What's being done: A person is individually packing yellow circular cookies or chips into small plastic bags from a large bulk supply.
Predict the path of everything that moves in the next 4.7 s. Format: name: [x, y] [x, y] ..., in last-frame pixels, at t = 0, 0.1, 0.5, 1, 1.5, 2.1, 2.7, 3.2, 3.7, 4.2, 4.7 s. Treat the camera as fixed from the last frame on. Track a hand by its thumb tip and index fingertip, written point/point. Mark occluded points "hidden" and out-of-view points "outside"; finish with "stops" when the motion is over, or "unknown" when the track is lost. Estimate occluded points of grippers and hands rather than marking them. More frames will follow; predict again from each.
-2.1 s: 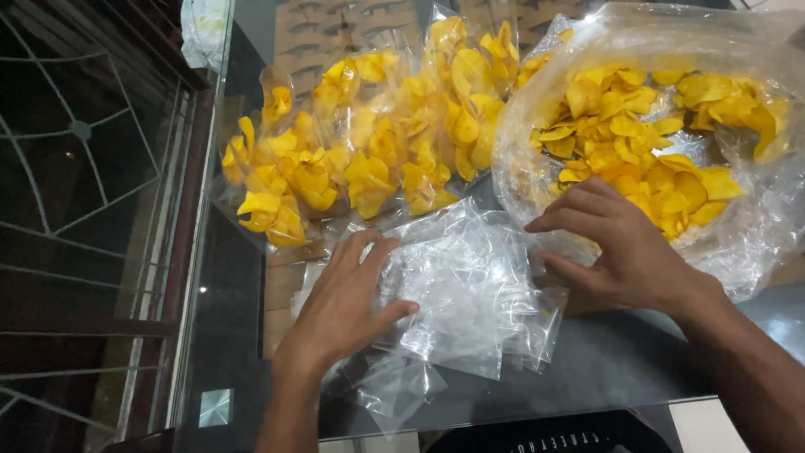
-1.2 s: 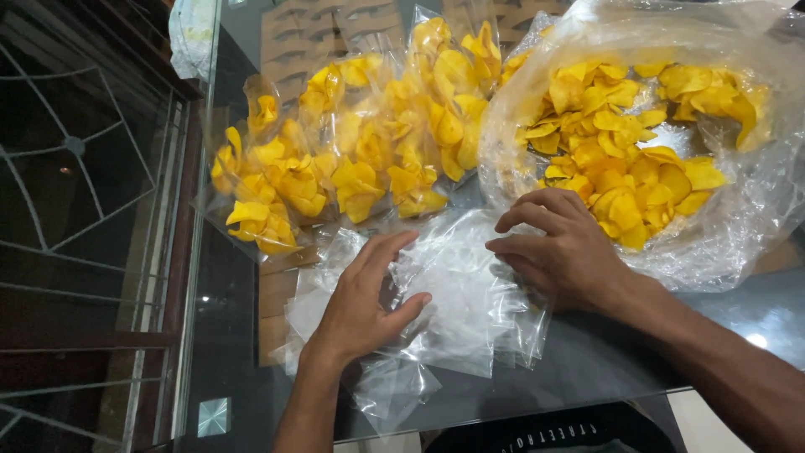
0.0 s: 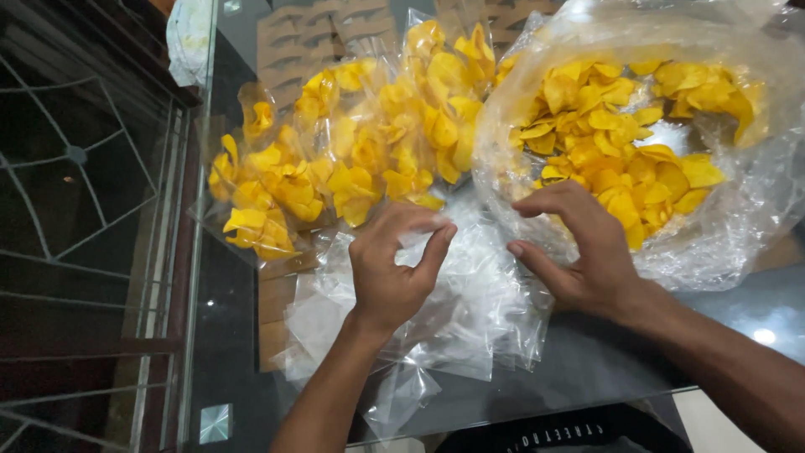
left hand: [455, 226]/[446, 223] [449, 228]/[448, 229] [441, 229]/[440, 237] [443, 227]/[443, 236] [440, 231]/[448, 241] [445, 231]/[452, 243] [444, 233]/[453, 243] [439, 234]/[451, 240] stops
right hand: [509, 246]/[518, 207] [514, 263]/[520, 228] [468, 330]/[479, 311] [471, 332]/[478, 317] [462, 370]/[468, 353] [458, 356]/[466, 343] [461, 357]/[466, 341] [461, 352]/[471, 337] [467, 351]/[478, 335] stops

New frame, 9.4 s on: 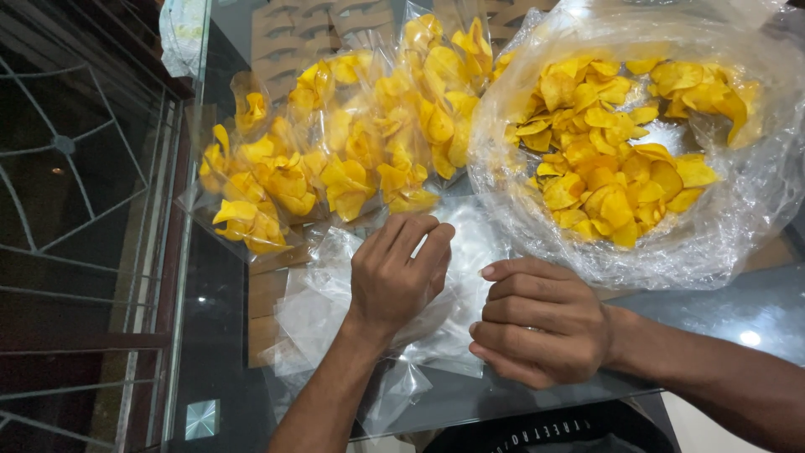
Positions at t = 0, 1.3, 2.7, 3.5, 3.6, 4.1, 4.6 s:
left hand: [427, 230]/[444, 235] [430, 222]/[444, 238] [425, 234]/[447, 231] [426, 231]/[447, 233] [426, 230]/[447, 234] [433, 230]/[448, 242] [446, 237]/[457, 248]
right hand: [470, 346]/[478, 332] [471, 344]/[479, 331] [467, 350]/[475, 337] [467, 346]/[475, 332] [464, 344]/[475, 331] [480, 336]/[474, 320] [476, 286]/[466, 318]

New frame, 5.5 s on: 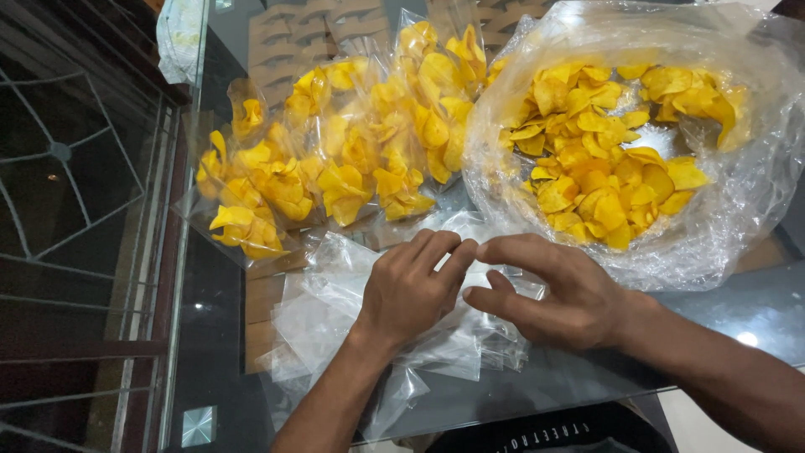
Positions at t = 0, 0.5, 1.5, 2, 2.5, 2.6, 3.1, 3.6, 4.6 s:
small clear plastic bag: [473, 258] [476, 250] [435, 206] hidden hidden hidden [448, 202] [441, 209] [454, 222]
large plastic bag of yellow chips: [619, 148] [619, 148] [631, 154] [627, 154] [627, 165] [629, 160] [646, 159] [642, 168] [666, 155]
left hand: [459, 250]/[473, 249] [477, 260]/[476, 229] [419, 215]/[419, 190] unknown
right hand: [498, 272]/[472, 295] [496, 249]/[488, 225] [540, 105]/[556, 64] [529, 122]/[547, 74] [599, 62]/[631, 101] [619, 54]/[654, 70] [637, 74]/[645, 70] [692, 138]/[671, 126] [504, 226]/[489, 226]

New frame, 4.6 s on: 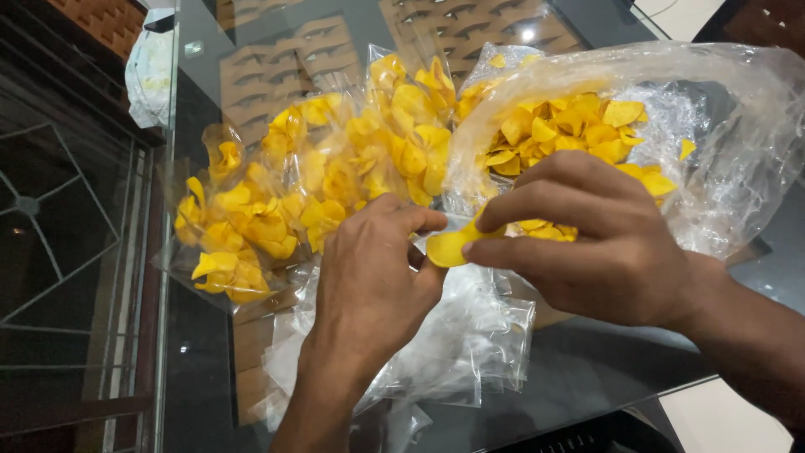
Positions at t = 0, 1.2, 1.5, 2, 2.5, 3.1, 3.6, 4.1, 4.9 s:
small clear plastic bag: [438, 245] [456, 216] [457, 217] [465, 211] [460, 227] [464, 220] [467, 229] [447, 216] [418, 236]
yellow chip: [458, 243] [473, 196] [455, 201] [469, 201] [461, 228] [463, 204] [470, 232] [449, 215] [425, 248]
left hand: [437, 254]/[447, 224] [461, 225]/[451, 190] [464, 232]/[461, 185] [462, 194]/[454, 172] [461, 182]/[447, 171] [452, 226]/[446, 217] [463, 208]/[461, 214] [444, 195]/[431, 206] [383, 235]/[402, 217]
right hand: [485, 250]/[471, 251] [461, 216]/[462, 164] [466, 203]/[459, 186] [472, 203]/[474, 173] [452, 252]/[454, 211] [466, 217]/[467, 214] [480, 243]/[466, 221] [529, 178]/[508, 161] [535, 198]/[537, 182]

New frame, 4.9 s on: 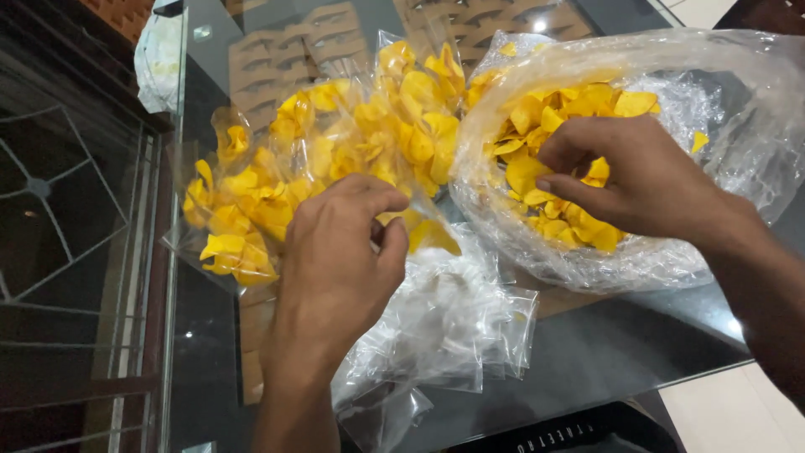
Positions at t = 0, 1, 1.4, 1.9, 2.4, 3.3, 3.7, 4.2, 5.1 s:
small clear plastic bag: [425, 224] [429, 216] [429, 224] [430, 224] [432, 227] [433, 232] [433, 228] [458, 244] [440, 249]
yellow chip: [431, 235] [433, 222] [437, 233] [433, 233] [437, 236] [441, 241] [437, 238] [460, 261] [443, 256]
yellow chip: [528, 176] [428, 217] [433, 228] [429, 229] [433, 232] [436, 238] [433, 234] [457, 255] [438, 250]
yellow chip: hidden hidden hidden [595, 187] [420, 213] [427, 231] [431, 232] [461, 246] [435, 241]
left hand: [390, 221]/[409, 204] [407, 224]/[421, 188] [423, 219]/[425, 208] [414, 212]/[423, 210] [403, 232]/[424, 200] [412, 238]/[444, 218] [408, 233]/[429, 192] [482, 295]/[453, 193] [469, 279]/[457, 240]
right hand: [542, 189]/[545, 173] [456, 199]/[456, 179] [581, 202]/[574, 173] [572, 199]/[564, 193] [435, 200]/[447, 196] [432, 227]/[429, 218] [465, 241]/[448, 231] [487, 212]/[492, 207] [565, 240]/[547, 209]

